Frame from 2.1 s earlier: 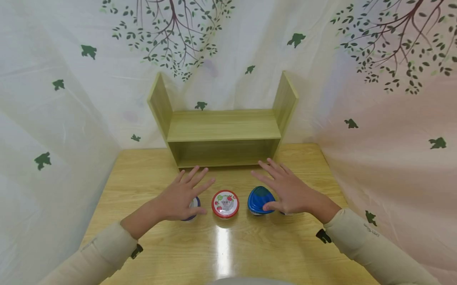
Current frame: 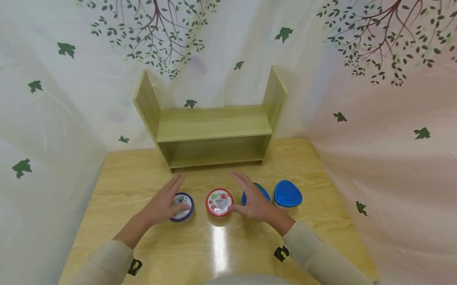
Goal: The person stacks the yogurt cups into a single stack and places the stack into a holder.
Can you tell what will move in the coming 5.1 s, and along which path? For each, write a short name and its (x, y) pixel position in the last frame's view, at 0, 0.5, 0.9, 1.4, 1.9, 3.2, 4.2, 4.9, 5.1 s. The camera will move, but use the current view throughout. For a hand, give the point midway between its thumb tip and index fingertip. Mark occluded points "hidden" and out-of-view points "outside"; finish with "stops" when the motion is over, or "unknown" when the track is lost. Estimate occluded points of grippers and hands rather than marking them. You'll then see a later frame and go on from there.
small yogurt cup with purple rim: (181, 207) (181, 207) (178, 207) (178, 208) (180, 209) (181, 210) (181, 218) stops
small yogurt cup with red rim: (219, 203) (219, 203) (218, 203) (218, 203) (219, 202) (205, 196) (181, 199) (180, 203) (180, 204)
left hand: (188, 190) (179, 197) (175, 204) (179, 208) (181, 209) (184, 209) (187, 210) stops
right hand: (229, 190) (222, 197) (218, 200) (221, 201) (222, 202) (207, 195) (184, 198) (183, 201) (189, 202)

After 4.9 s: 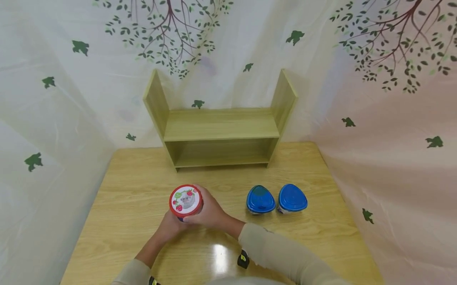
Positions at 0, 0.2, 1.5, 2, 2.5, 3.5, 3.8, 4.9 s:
small yogurt cup with purple rim: (187, 219) (190, 217) (191, 217) (191, 217) (192, 217) (198, 215) stops
small yogurt cup with red rim: (186, 202) (186, 203) (187, 203) (187, 204) (188, 202) (194, 201) (195, 201) (194, 208)
large yogurt cup with blue lid: (261, 200) (261, 200) (261, 200) (261, 200) (261, 200) (244, 185) (231, 179) (192, 188)
left hand: (193, 210) (192, 210) (193, 212) (193, 211) (194, 210) (198, 208) (200, 207) (201, 204)
right hand: (188, 200) (195, 201) (259, 191) (261, 194) (261, 196) (245, 180) (231, 172) (192, 181)

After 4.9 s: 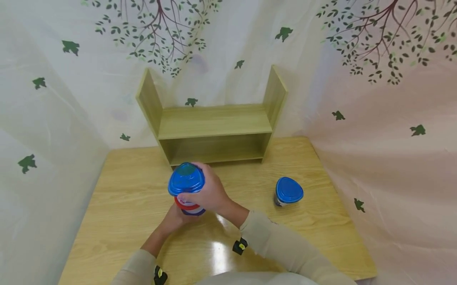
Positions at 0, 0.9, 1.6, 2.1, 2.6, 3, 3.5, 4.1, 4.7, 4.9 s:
large yogurt cup with blue lid: (288, 192) (288, 192) (288, 192) (288, 192) (288, 191) (288, 191) (287, 191) (265, 178) (238, 164) (231, 157)
right hand: (186, 178) (224, 171) (284, 170) (291, 182) (290, 188) (290, 189) (289, 187) (267, 173) (240, 157) (232, 150)

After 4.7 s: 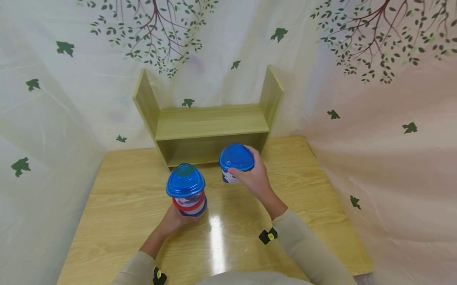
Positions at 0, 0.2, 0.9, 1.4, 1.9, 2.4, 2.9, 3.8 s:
large yogurt cup with blue lid: (236, 163) (230, 156) (187, 157) (180, 162) (178, 162) (183, 160) (179, 162) (180, 162)
right hand: (238, 156) (230, 150) (189, 148) (180, 157) (180, 157) (197, 138) (236, 107) (271, 115)

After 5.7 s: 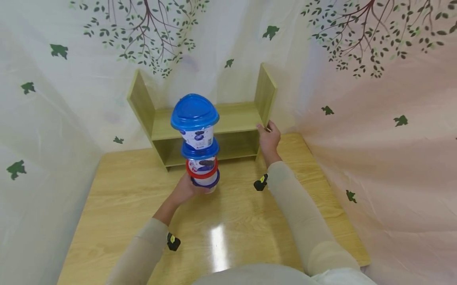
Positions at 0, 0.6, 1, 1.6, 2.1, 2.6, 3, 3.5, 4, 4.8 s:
small yogurt cup with purple rim: (206, 184) (207, 178) (208, 174) (213, 164) (216, 153) (214, 141) (214, 135) (213, 129) (213, 128) (212, 118)
small yogurt cup with red rim: (203, 176) (205, 169) (207, 163) (212, 152) (214, 138) (211, 124) (212, 117) (210, 111) (210, 109) (210, 99)
large yogurt cup with blue lid: (201, 158) (205, 150) (208, 144) (213, 128) (213, 110) (210, 92) (213, 85) (209, 79) (209, 78) (211, 69)
large yogurt cup with blue lid: (196, 122) (203, 110) (208, 101) (212, 80) (210, 55) (207, 32) (211, 20) (205, 17) (207, 22) (209, 15)
left hand: (208, 176) (210, 171) (211, 166) (216, 154) (218, 141) (216, 128) (217, 122) (215, 118) (214, 116) (211, 106)

